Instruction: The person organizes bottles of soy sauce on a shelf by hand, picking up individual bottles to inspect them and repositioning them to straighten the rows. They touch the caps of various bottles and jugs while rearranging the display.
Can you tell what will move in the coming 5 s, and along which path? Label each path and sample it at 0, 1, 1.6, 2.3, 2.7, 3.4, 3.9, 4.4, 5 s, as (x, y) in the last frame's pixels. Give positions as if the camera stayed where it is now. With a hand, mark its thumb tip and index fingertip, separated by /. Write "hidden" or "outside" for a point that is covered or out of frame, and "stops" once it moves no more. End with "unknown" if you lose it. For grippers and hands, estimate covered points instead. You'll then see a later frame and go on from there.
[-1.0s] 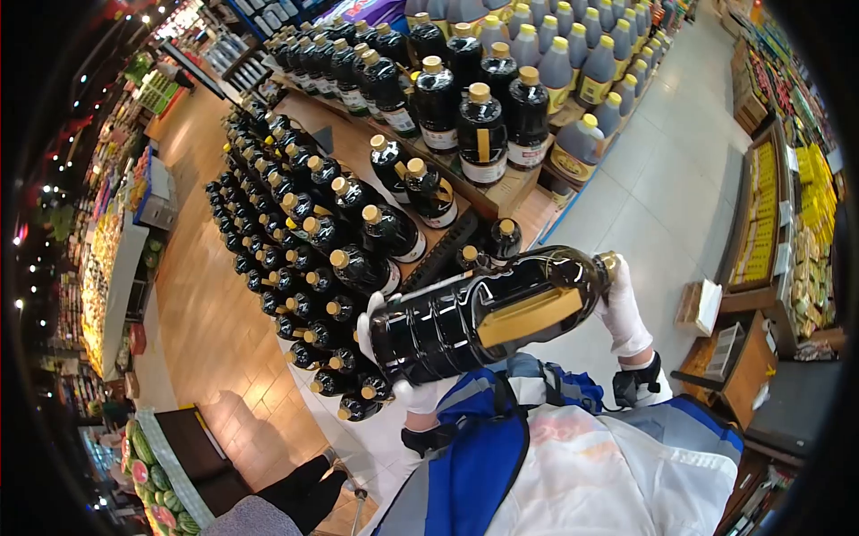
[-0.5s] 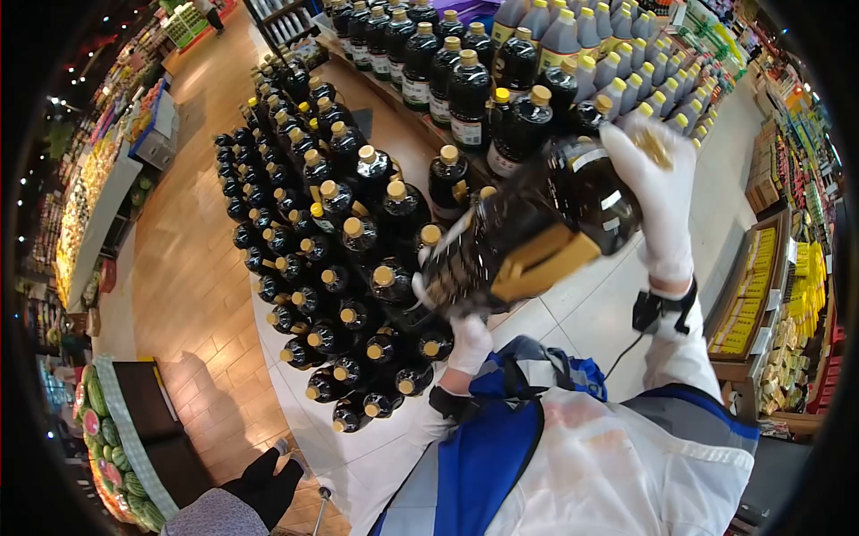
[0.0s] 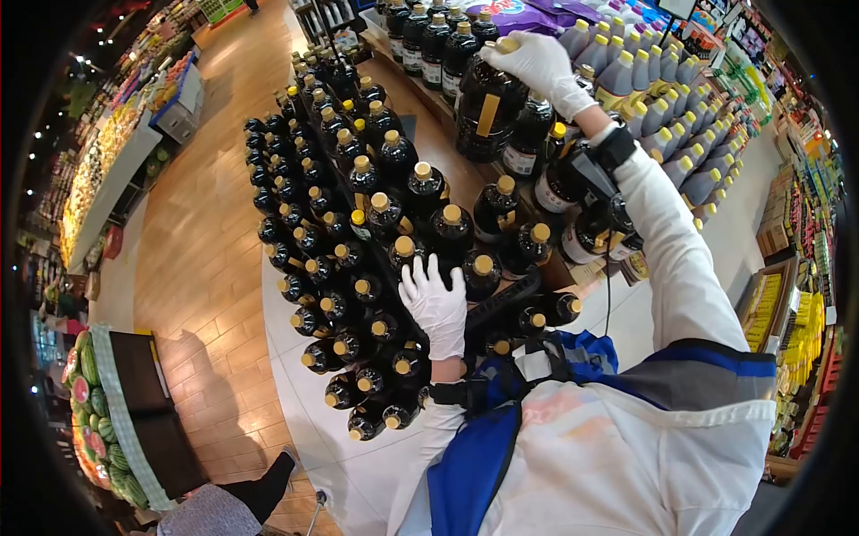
large dark soy sauce bottle with gold cap and handle: (489, 107) (465, 160) (470, 172) (473, 171) (473, 171) hidden hidden hidden hidden
left hand: (451, 270)/(432, 259) (436, 278)/(441, 281) (439, 278)/(443, 283) (448, 420)/(446, 412) (355, 494)/(363, 491) (237, 450)/(247, 451) (168, 377)/(174, 378) (134, 295)/(139, 297) (153, 186)/(155, 190)
right hand: (481, 52)/(508, 51) (456, 139)/(473, 130) (476, 161)/(485, 142) (522, 419)/(530, 411) (401, 481)/(413, 471) (250, 465)/(260, 459) (167, 361)/(175, 359) (141, 248)/(148, 248) (160, 163)/(165, 166)

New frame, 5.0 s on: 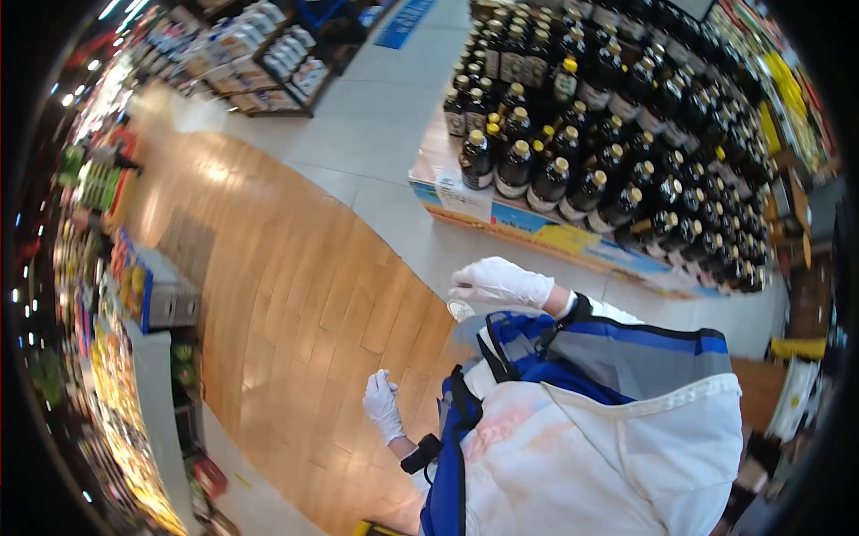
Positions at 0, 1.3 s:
left hand: (380, 374)/(388, 375) (356, 151)/(356, 161)
right hand: (457, 295)/(467, 292) (428, 164)/(437, 174)

